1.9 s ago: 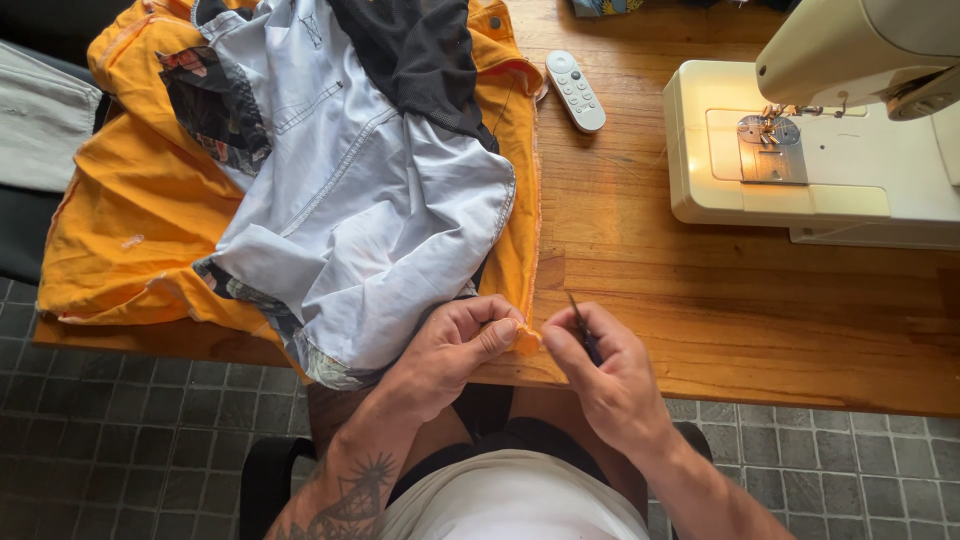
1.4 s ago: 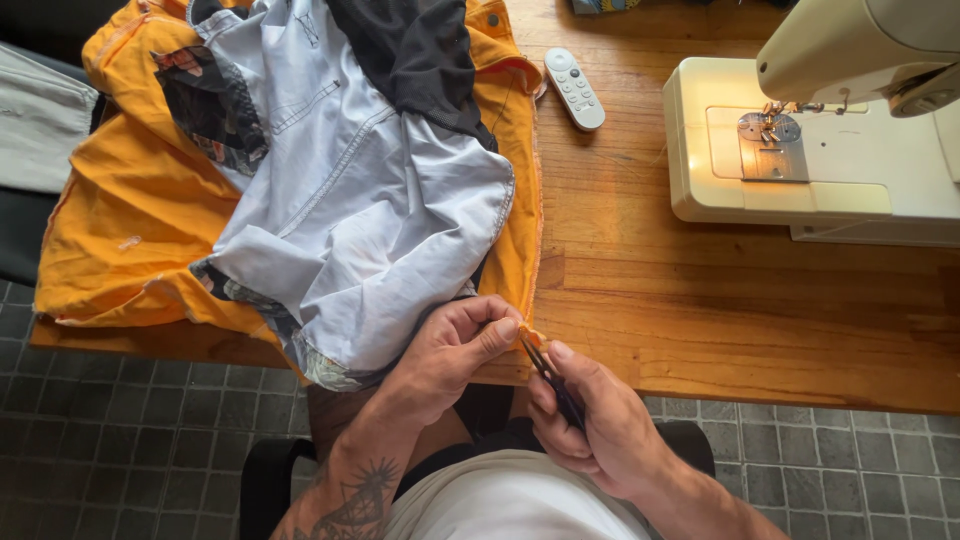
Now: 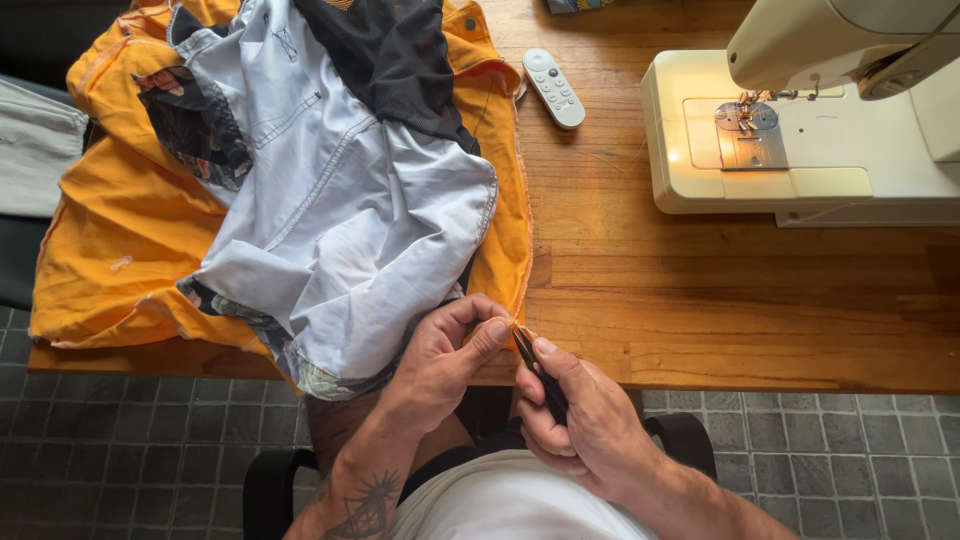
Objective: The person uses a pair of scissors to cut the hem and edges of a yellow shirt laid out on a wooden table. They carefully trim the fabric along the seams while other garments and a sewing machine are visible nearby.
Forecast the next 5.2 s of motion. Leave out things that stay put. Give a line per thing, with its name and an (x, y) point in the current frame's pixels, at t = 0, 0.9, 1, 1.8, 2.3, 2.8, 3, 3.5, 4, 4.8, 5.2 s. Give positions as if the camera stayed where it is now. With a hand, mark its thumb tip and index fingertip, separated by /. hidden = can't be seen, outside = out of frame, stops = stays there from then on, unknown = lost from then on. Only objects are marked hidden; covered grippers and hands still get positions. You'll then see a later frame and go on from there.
small blue-handled thread scissors: (540, 372) (540, 367) (549, 368) (573, 342) (577, 373) (576, 405) (543, 424) (538, 409) (540, 408) (582, 405) (598, 341)
yellow shirt: (154, 225) (160, 226) (159, 224) (158, 227) (157, 225) (158, 227) (169, 226) (177, 217) (175, 218) (169, 222) (164, 222)
left hand: (507, 328)/(508, 328) (509, 337)/(509, 336) (506, 333)/(507, 334) (498, 335)/(500, 336) (511, 360)/(511, 353) (488, 393)/(509, 384) (501, 395)/(515, 387) (507, 403)/(520, 389) (512, 405)/(522, 389) (507, 394)/(518, 385) (504, 355)/(509, 360)
right hand: (538, 341)/(533, 396) (538, 337)/(536, 392) (553, 338)/(539, 386) (532, 341)/(535, 350) (530, 365)/(533, 360) (538, 410)/(546, 396) (540, 430)/(544, 455) (534, 422)/(540, 445) (534, 419)/(541, 449) (536, 407)/(547, 377) (552, 350)/(553, 352)

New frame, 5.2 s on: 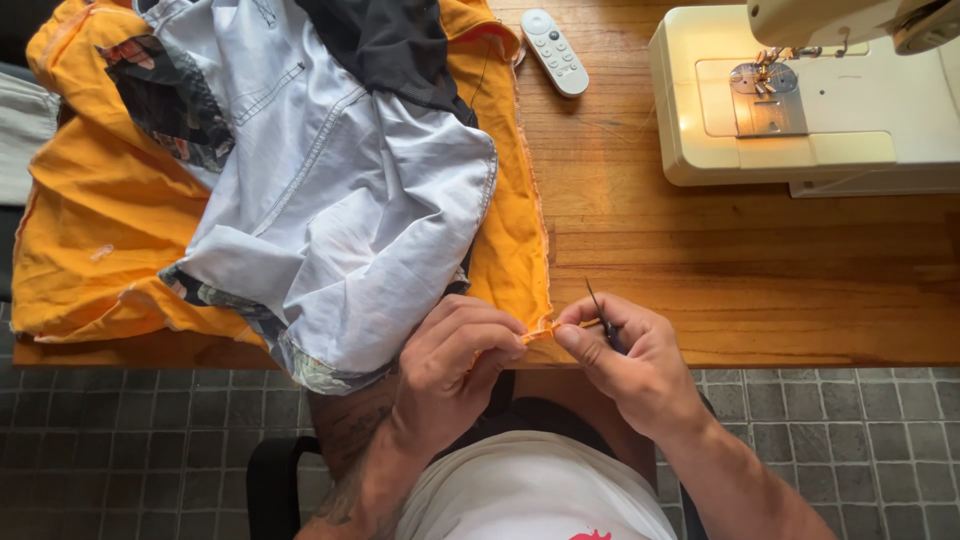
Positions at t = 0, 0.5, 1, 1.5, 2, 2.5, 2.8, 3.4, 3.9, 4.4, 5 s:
small blue-handled thread scissors: (607, 322) (613, 317) (573, 378) (572, 371) (567, 365) (566, 355) (607, 355) (634, 345) (643, 315) (636, 330) (621, 375)
yellow shirt: (142, 210) (152, 207) (156, 203) (152, 206) (152, 208) (150, 210) (152, 208) (147, 205) (310, 304) (341, 316) (452, 309)
pale blue shorts with black mesh lining: (327, 168) (327, 168) (327, 168) (327, 168) (327, 168) (327, 168) (327, 168) (327, 168) (306, 139) (316, 146) (332, 160)
left hand: (513, 341)/(517, 347) (548, 330)/(543, 323) (546, 323)/(544, 320) (545, 322)/(543, 319) (546, 329)/(546, 321) (549, 334)/(548, 328) (552, 348)/(546, 344) (475, 356)/(490, 325) (299, 350)/(317, 304) (262, 371)/(253, 353) (363, 416)/(321, 377)
right hand: (560, 333)/(561, 335) (578, 322)/(576, 330) (576, 366)/(549, 401) (573, 348)/(548, 391) (566, 346)/(547, 385) (568, 348)/(555, 387) (564, 360)/(574, 328) (603, 342)/(612, 344) (616, 327)/(624, 334) (608, 330)/(613, 344) (587, 366)/(592, 376)

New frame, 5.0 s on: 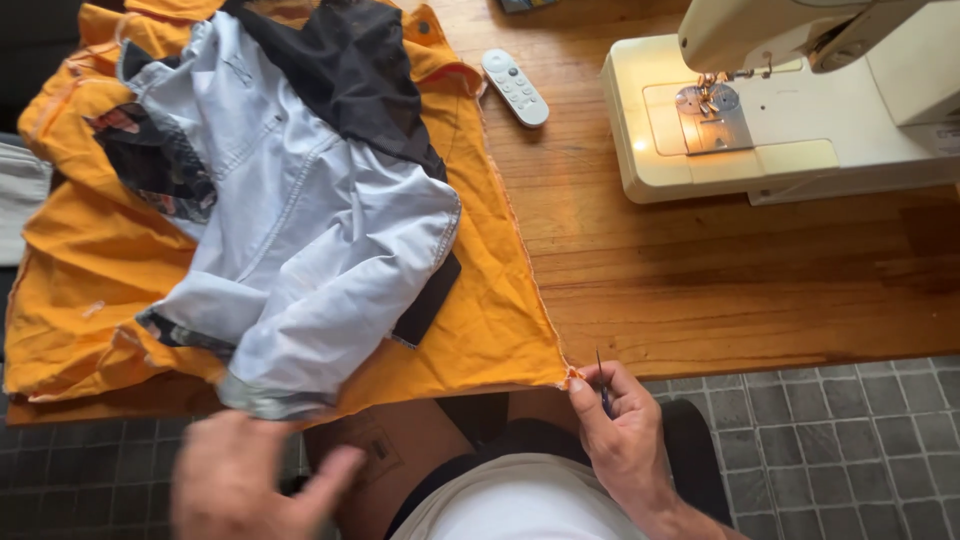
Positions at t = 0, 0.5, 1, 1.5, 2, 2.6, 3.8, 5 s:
small blue-handled thread scissors: (605, 390) (601, 393) (592, 419) (575, 418) (568, 421) (564, 418) (561, 416) (559, 411)
yellow shirt: (435, 337) (478, 291) (488, 284) (491, 282) (488, 284) stops
left hand: (351, 451)/(308, 415) (563, 378)/(556, 369) (562, 368)/(554, 367) (565, 370)/(557, 370) (558, 366)/(554, 365) stops
right hand: (571, 383)/(577, 393) (574, 386)/(573, 391) (583, 408)/(575, 438) (582, 390)/(562, 439) (576, 394)/(553, 440) (572, 390)/(548, 434) stops

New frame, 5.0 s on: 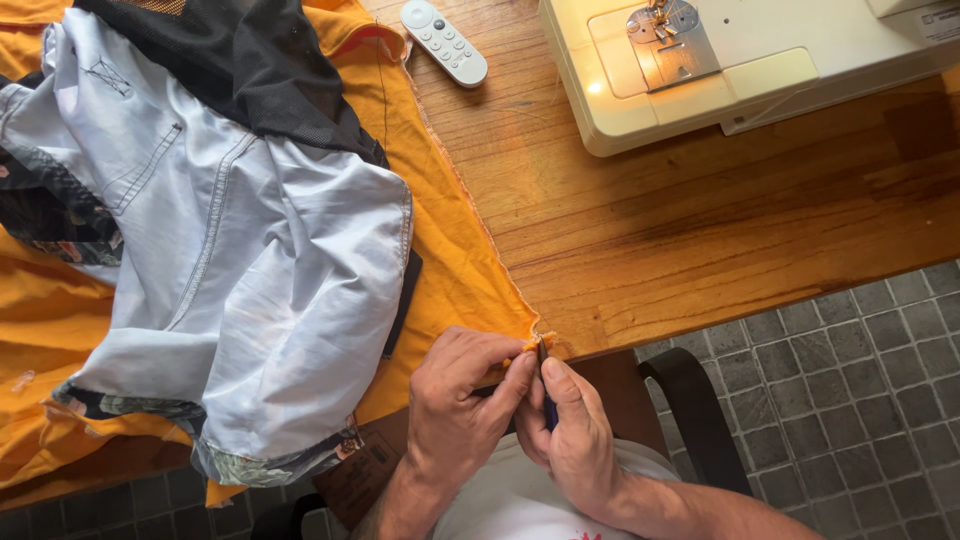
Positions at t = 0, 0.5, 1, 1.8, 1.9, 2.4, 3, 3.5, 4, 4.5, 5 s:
small blue-handled thread scissors: (547, 390) (592, 357) (598, 353) (556, 395) (556, 394) (555, 390) (553, 391) (553, 389) (571, 384) (589, 339) (607, 306)
yellow shirt: (439, 278) (441, 278) (443, 278) (441, 277) (439, 278) (441, 277) (442, 273) (443, 271) (442, 272) (442, 268) (293, 226)
pale blue shorts with black mesh lining: (230, 218) (230, 218) (230, 218) (230, 218) (230, 218) (230, 218) (230, 218) (230, 218) (230, 218) (230, 218) (104, 161)
left hand: (532, 352)/(528, 354) (529, 352)/(522, 350) (522, 342)/(517, 352) (525, 343)/(519, 345) (524, 344)/(519, 345) (525, 344)/(519, 344) (523, 343)/(518, 345) (526, 344)/(520, 347) (522, 346)/(517, 348) (506, 345)/(498, 342) (152, 262)/(60, 230)
right hand: (553, 364)/(541, 411) (552, 357)/(555, 342) (554, 349)/(559, 362) (556, 372)/(537, 409) (560, 371)/(536, 407) (558, 368)/(536, 404) (556, 369)/(537, 408) (555, 368)/(539, 407) (571, 367)/(552, 402) (553, 339)/(558, 344) (575, 306)/(581, 314)

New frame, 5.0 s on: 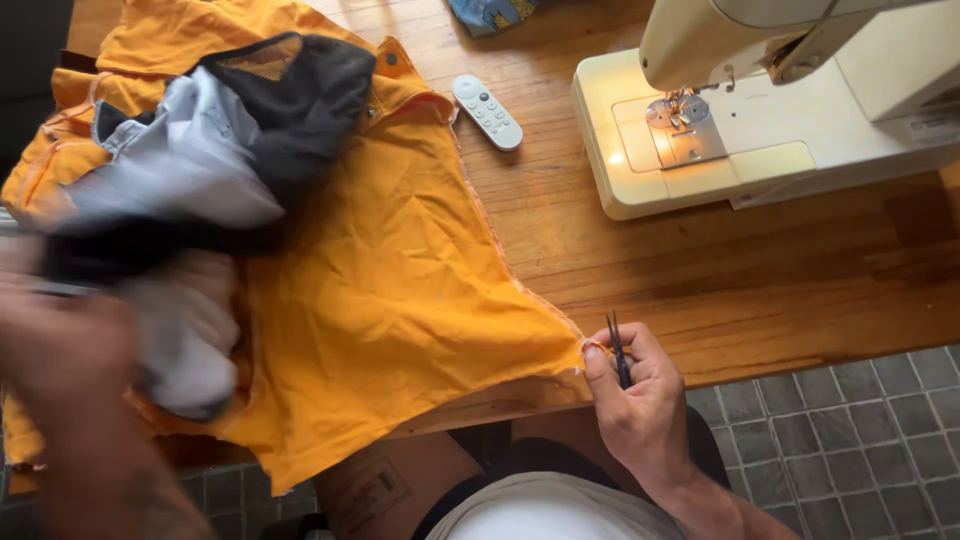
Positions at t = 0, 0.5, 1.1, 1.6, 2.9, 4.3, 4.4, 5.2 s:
small blue-handled thread scissors: (619, 353) (619, 362) (606, 235) (483, 134) (470, 188) (486, 187) (507, 165) (512, 158)
yellow shirt: (345, 255) (338, 242) (276, 220) (260, 183) (278, 183) (280, 164) (280, 163) (275, 155)
pale blue shorts with black mesh lining: (195, 187) (136, 166) (153, 201) stops
left hand: (221, 275)/(153, 241) (223, 236)/(176, 206) (492, 246)/(488, 245) (430, 159)/(431, 162) (436, 166)/(440, 168) (441, 177)/(447, 181) (442, 178)/(447, 182) (447, 181)/(431, 160)
right hand: (589, 351)/(594, 358) (582, 362)/(585, 366) (555, 242)/(564, 232) (456, 150)/(457, 154) (467, 161)/(460, 207) (485, 172)/(484, 215) (493, 167)/(486, 193) (470, 158)/(473, 167)

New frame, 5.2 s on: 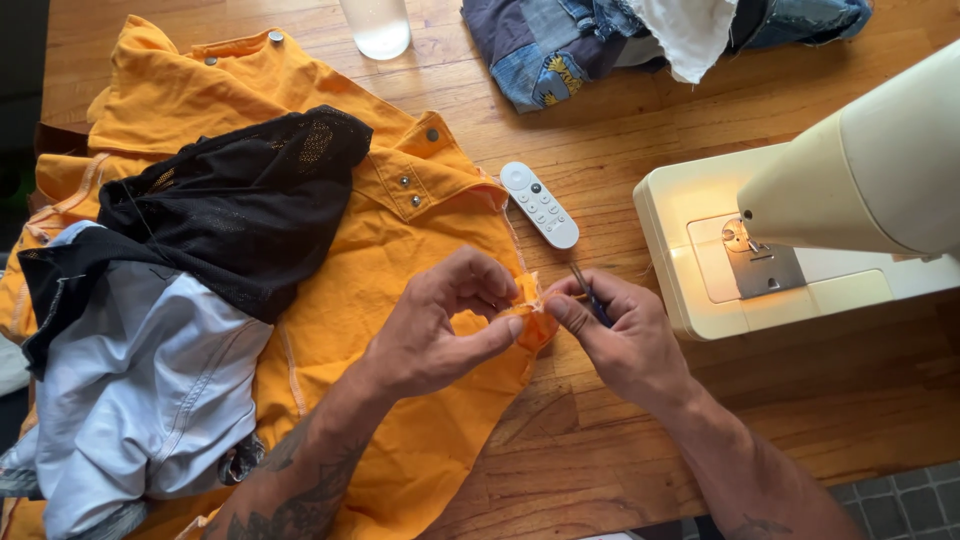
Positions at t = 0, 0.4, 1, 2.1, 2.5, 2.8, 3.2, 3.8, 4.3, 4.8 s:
small blue-handled thread scissors: (591, 297) (586, 297) (555, 320) (539, 325) stops
yellow shirt: (333, 300) (328, 305) (320, 309) stops
left hand: (524, 326)/(505, 301) (512, 334)/(514, 346) (517, 340)/(535, 297) (515, 344)/(531, 289) (523, 351)/(544, 294) (520, 350)/(539, 289) (518, 349)/(539, 289) (523, 353)/(547, 297) (518, 358)/(544, 294) (512, 358)/(538, 288)
right hand: (545, 295)/(545, 300) (545, 298)/(543, 305) (559, 330)/(556, 351) (554, 327)/(549, 363) (552, 333)/(549, 364) (561, 328)/(557, 365) (558, 327)/(557, 365) (550, 332)/(550, 369) (557, 328)/(556, 367) (557, 334)/(559, 368)

